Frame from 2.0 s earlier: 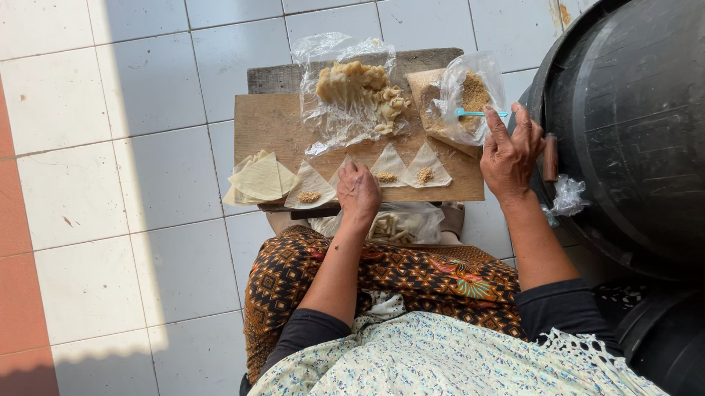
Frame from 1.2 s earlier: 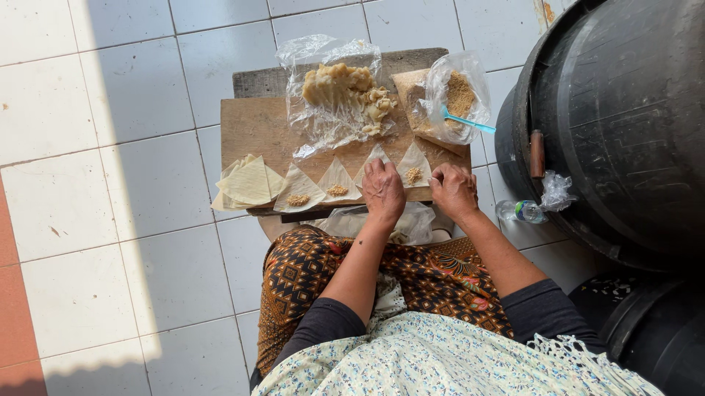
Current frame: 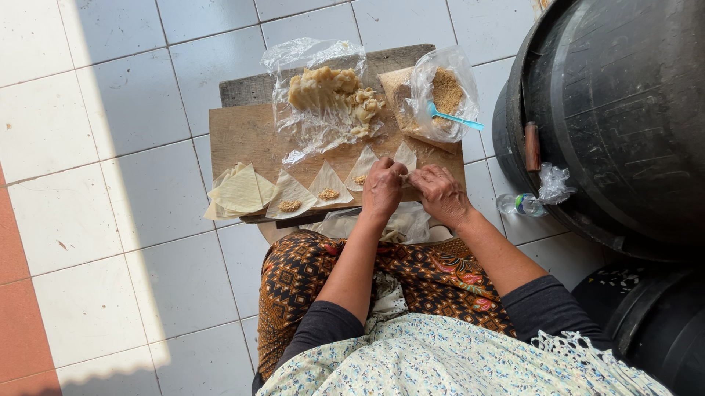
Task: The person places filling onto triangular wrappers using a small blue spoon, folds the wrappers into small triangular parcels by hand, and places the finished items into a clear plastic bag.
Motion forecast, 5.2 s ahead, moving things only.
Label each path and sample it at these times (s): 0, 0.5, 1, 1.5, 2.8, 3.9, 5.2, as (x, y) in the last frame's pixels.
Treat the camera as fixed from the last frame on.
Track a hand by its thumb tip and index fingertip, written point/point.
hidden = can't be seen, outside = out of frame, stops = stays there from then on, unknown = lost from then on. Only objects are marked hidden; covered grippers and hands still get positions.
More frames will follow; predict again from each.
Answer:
triangular wrapper with filling: (405, 167) (407, 167) (406, 164) (408, 167) (404, 158) (402, 201) hidden
left hand: (398, 179)/(403, 172) (405, 175)/(401, 170) (394, 176)/(398, 171) (399, 171)/(396, 170) (395, 172)/(395, 154) (347, 175)/(345, 173) (362, 185)/(359, 173)
right hand: (423, 185)/(412, 179) (412, 168)/(412, 165) (419, 178)/(409, 168) (410, 169)/(414, 166) (411, 175)/(411, 151) (406, 207)/(414, 200) (382, 188)/(383, 182)

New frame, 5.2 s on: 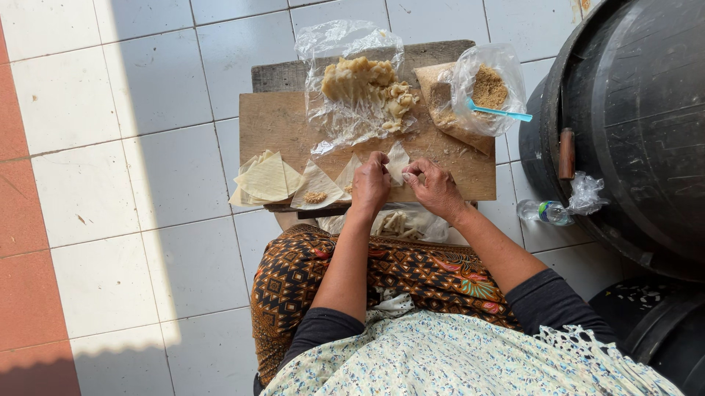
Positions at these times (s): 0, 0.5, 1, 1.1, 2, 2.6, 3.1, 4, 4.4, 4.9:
triangular wrapper with filling: (397, 166) (396, 165) (396, 163) (396, 164) (398, 166) (397, 164) (393, 159) (389, 147) (400, 170) hidden
left hand: (386, 172)/(384, 161) (385, 180)/(391, 173) (392, 170)/(389, 171) (391, 166)/(388, 166) (387, 169)/(385, 169) (384, 173)/(389, 170) (393, 176)/(391, 168) (390, 164)/(383, 142) (364, 159)/(365, 151) (340, 182)/(338, 177)
right hand: (408, 176)/(409, 171) (408, 182)/(404, 175) (405, 169)/(408, 165) (405, 168)/(407, 164) (405, 172)/(410, 167) (406, 170)/(404, 162) (404, 182)/(404, 160) (399, 167)/(402, 144) (405, 174)/(408, 171) (387, 198)/(395, 194)

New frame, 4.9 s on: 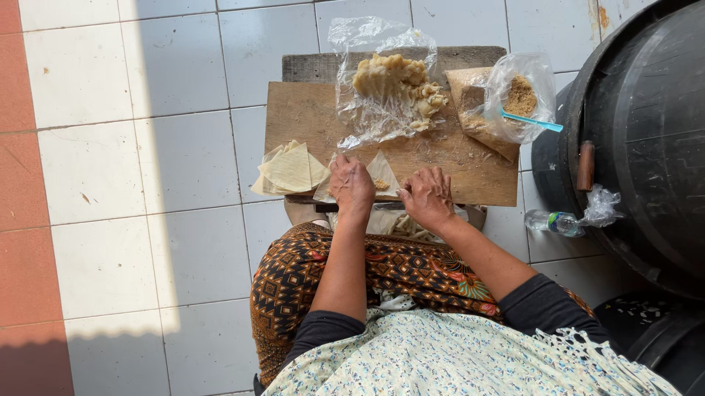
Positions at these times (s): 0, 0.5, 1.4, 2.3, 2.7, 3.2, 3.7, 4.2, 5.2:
triangular wrapper with filling: (380, 179) (380, 179) (372, 181) (374, 176) (373, 176) (377, 176) (375, 176) (375, 173) (367, 159)
left hand: (358, 174)/(356, 169) (364, 179)/(362, 172) (369, 177)/(370, 168) (377, 178)/(376, 179) (372, 183)/(371, 179) (373, 179)/(373, 175) (376, 184)/(375, 180) (377, 179)/(378, 177) (371, 175)/(369, 157)
right hand: (403, 193)/(410, 190) (398, 193)/(403, 192) (396, 190)/(393, 184) (391, 181)/(390, 175) (390, 188)/(388, 178) (390, 180)/(392, 176) (393, 181)/(389, 176) (394, 178)/(390, 171) (389, 173)/(386, 148)

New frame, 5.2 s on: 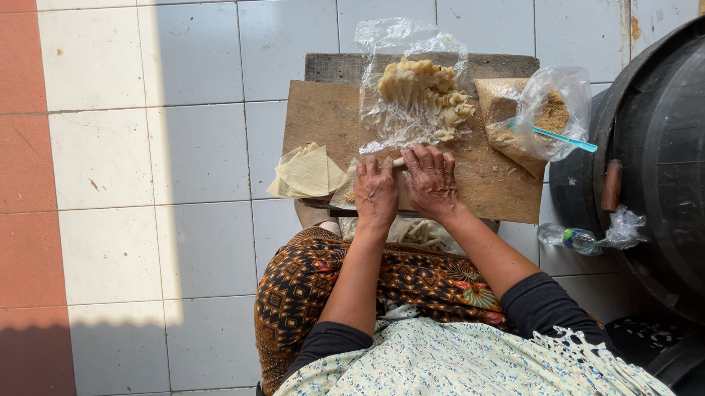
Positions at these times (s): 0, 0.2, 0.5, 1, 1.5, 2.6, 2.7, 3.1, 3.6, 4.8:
triangular wrapper with filling: (398, 162) (394, 161) (421, 181) hidden hidden hidden hidden hidden hidden hidden
left hand: (387, 176)/(387, 157) (381, 172)/(381, 153) (356, 171)/(351, 167) (344, 186)/(337, 183) (356, 181)/(355, 175) (359, 182)/(359, 181) (355, 184)/(355, 175) (359, 190)/(357, 188) (360, 187)/(359, 183) (364, 194)/(367, 190)
right hand: (406, 175)/(406, 150) (402, 174)/(405, 154) (425, 189)/(427, 185) (389, 189)/(397, 186) (381, 187)/(381, 183) (376, 184)/(377, 175) (372, 182)/(371, 178) (369, 190)/(368, 184) (375, 192)/(381, 188) (442, 123)/(430, 112)

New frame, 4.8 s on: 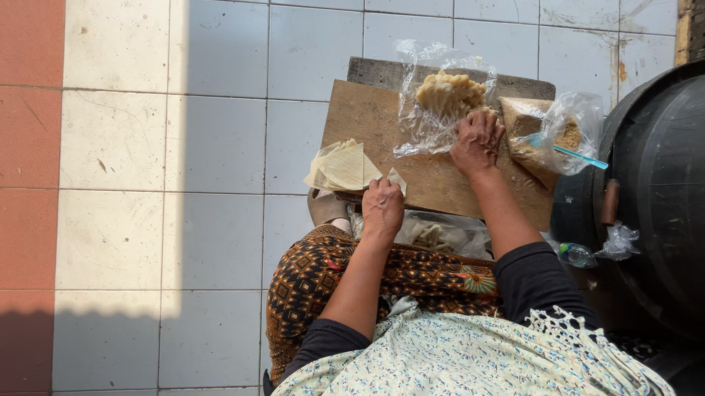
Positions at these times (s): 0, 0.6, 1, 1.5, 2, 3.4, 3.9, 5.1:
left hand: (392, 197)/(394, 194) (391, 193)/(393, 191) (388, 191)/(391, 189) (392, 190)/(386, 189) (393, 194)/(392, 189) (459, 279)/(432, 276) (472, 309)/(448, 311) (463, 318)/(453, 323)
right hand: (467, 138)/(456, 127) (416, 191)/(402, 169) (415, 192)/(394, 176) (407, 207)/(403, 193) (404, 203)/(403, 180) (463, 223)/(464, 221) (437, 242)/(437, 223) (449, 234)/(449, 232)

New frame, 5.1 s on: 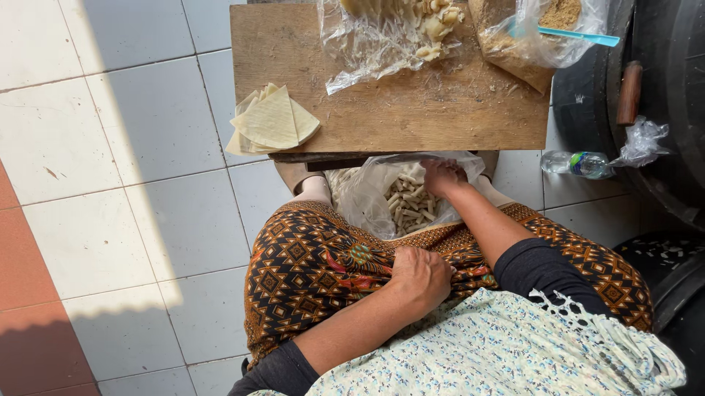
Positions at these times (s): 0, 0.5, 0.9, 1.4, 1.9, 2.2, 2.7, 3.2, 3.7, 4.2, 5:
clear plastic bag of rolled parcels: (404, 196) (407, 195) (411, 190) (408, 189) (418, 209) stops
small bunch of triangular wrappers: (272, 120) (272, 120) (272, 120) (272, 120) (272, 120) (284, 126) (337, 94) (374, 149) (331, 143) (371, 148) (361, 146)
single triangular wrapper: hidden hidden hidden hidden hidden hidden hidden (391, 136) (370, 142) (382, 146) (382, 146)
left hand: (436, 281)/(427, 287) (435, 274)/(427, 273) (446, 268)/(428, 274) (451, 258)/(427, 263) (439, 230)/(430, 218) (435, 227)/(421, 209) (374, 159)/(361, 140) (355, 144)/(365, 134) (310, 140)/(316, 129) (362, 142)/(376, 138) (345, 135)/(358, 129)
right hand: (429, 178)/(429, 176) (430, 176)/(428, 178) (454, 161)/(457, 166) (454, 164)/(456, 157) (320, 162)/(312, 146) (300, 147)/(291, 131) (353, 86)/(347, 84) (417, 120)/(417, 112) (391, 159)/(386, 150) (382, 153)/(385, 143) (443, 141)/(437, 140)

